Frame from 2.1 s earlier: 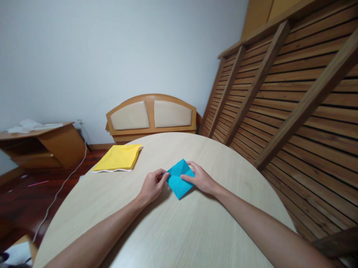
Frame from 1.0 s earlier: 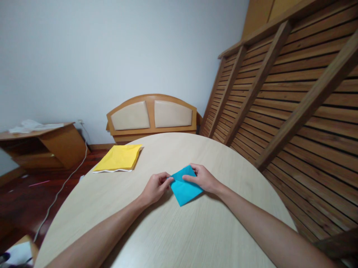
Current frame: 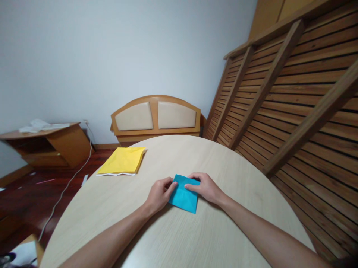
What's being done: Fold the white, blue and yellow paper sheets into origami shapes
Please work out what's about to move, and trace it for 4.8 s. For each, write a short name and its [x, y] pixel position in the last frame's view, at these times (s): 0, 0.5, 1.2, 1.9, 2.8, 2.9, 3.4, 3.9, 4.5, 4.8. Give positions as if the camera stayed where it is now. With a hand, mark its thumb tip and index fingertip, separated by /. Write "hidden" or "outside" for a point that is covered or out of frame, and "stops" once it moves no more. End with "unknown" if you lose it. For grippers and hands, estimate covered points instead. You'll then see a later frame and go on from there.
blue origami paper: [185, 194] [185, 196] [184, 192] [186, 189] stops
left hand: [177, 183]/[176, 190] [178, 184]/[177, 190] [180, 178]/[178, 184] [181, 188]/[185, 180] [178, 187]/[182, 177] [179, 189]/[181, 178] [182, 199]/[184, 182] [181, 200]/[185, 183] stops
right hand: [184, 186]/[185, 185] [184, 183]/[186, 186] [180, 174]/[181, 177] [186, 175]/[184, 174] [180, 200]/[181, 175] [184, 203]/[182, 177] [194, 206]/[186, 188] [191, 201]/[184, 191] [189, 195]/[188, 193] [189, 195]/[187, 194]

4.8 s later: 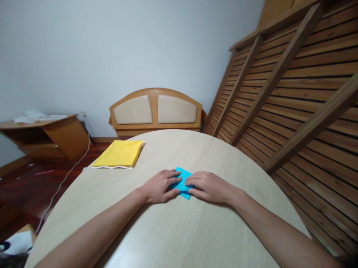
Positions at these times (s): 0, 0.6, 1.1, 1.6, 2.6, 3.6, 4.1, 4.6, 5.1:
blue origami paper: [183, 182] [183, 182] [183, 183] [183, 182] [184, 184] [184, 183] [185, 182] [186, 181] [190, 183]
left hand: [180, 193]/[184, 181] [180, 192]/[181, 187] [179, 191]/[176, 189] [175, 176]/[175, 178] [174, 180]/[183, 174] [177, 181]/[181, 171] [177, 182]/[181, 171] [178, 183]/[181, 171] [182, 189]/[182, 179]
right hand: [188, 191]/[186, 190] [189, 189]/[185, 190] [189, 186]/[186, 185] [188, 173]/[184, 174] [186, 174]/[185, 172] [182, 194]/[181, 173] [184, 194]/[182, 173] [192, 195]/[187, 170] [195, 173]/[193, 168]

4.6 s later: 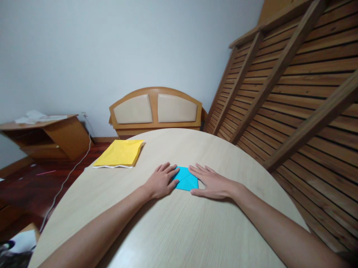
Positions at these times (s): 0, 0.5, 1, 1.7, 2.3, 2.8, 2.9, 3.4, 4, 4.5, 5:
blue origami paper: [186, 179] [190, 181] [194, 184] [186, 177] [186, 176] [185, 176] [185, 176] [185, 174] [184, 172] [183, 165] [184, 175]
left hand: [178, 181]/[181, 170] [182, 188]/[182, 177] [183, 192]/[183, 190] [185, 196]/[185, 191] [184, 197]/[188, 191] [184, 198]/[188, 190] [184, 197]/[188, 190] [184, 196]/[189, 191] [176, 174]/[176, 164] [173, 169]/[173, 169] [168, 175]/[173, 175]
right hand: [192, 193]/[187, 168] [195, 171]/[193, 167] [194, 174]/[193, 171] [197, 171]/[198, 172] [196, 174]/[197, 172] [196, 174]/[198, 173] [196, 173]/[199, 173] [195, 170]/[199, 171] [194, 170]/[192, 163] [193, 167]/[191, 164] [196, 175]/[188, 173]

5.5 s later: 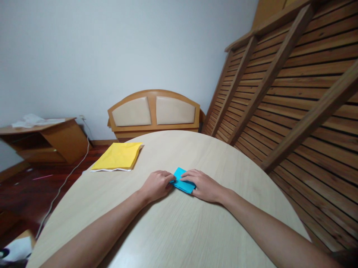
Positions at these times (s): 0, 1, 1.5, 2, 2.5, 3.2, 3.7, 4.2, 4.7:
left hand: [169, 184]/[174, 183] [177, 180]/[177, 184] [177, 183]/[177, 185] [176, 178]/[174, 183] [174, 180]/[174, 177] [177, 186]/[182, 180] [177, 186]/[182, 178] [176, 189]/[181, 175] [179, 190]/[183, 175]
right hand: [189, 189]/[179, 182] [183, 182]/[185, 183] [184, 182]/[186, 184] [188, 174]/[192, 180] [191, 177]/[187, 173] [178, 198]/[176, 176] [184, 201]/[177, 181] [186, 202]/[177, 181] [188, 195]/[186, 175]

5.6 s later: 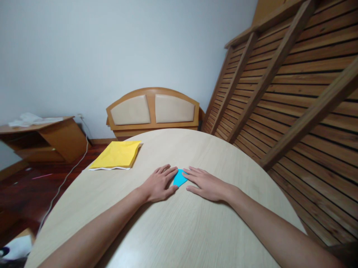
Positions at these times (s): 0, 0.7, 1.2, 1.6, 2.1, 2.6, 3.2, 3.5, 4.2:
left hand: [177, 188]/[180, 170] [177, 190]/[183, 177] [176, 188]/[182, 179] stops
right hand: [186, 189]/[180, 174] [185, 183]/[179, 177] [184, 183]/[179, 177] [184, 181]/[179, 178] [184, 181]/[180, 178] [185, 180]/[180, 178] [185, 177]/[185, 175] [184, 180]/[184, 177] [184, 180]/[183, 181]

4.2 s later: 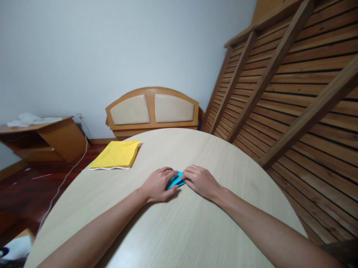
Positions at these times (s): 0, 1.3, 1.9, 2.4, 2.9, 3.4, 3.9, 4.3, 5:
left hand: [178, 188]/[180, 178] [171, 172]/[177, 169] [176, 184]/[178, 169] [176, 181]/[177, 171] [176, 181]/[179, 181] [176, 178]/[178, 175] [175, 173]/[175, 174] [176, 173]/[174, 175] [178, 179]/[174, 183]
right hand: [183, 179]/[182, 180] [189, 170]/[185, 171] [189, 168]/[186, 168] [188, 171]/[185, 171] [187, 172]/[184, 173] [183, 175]/[181, 167] [182, 176]/[182, 170] [180, 182]/[179, 175] [180, 179]/[179, 174]

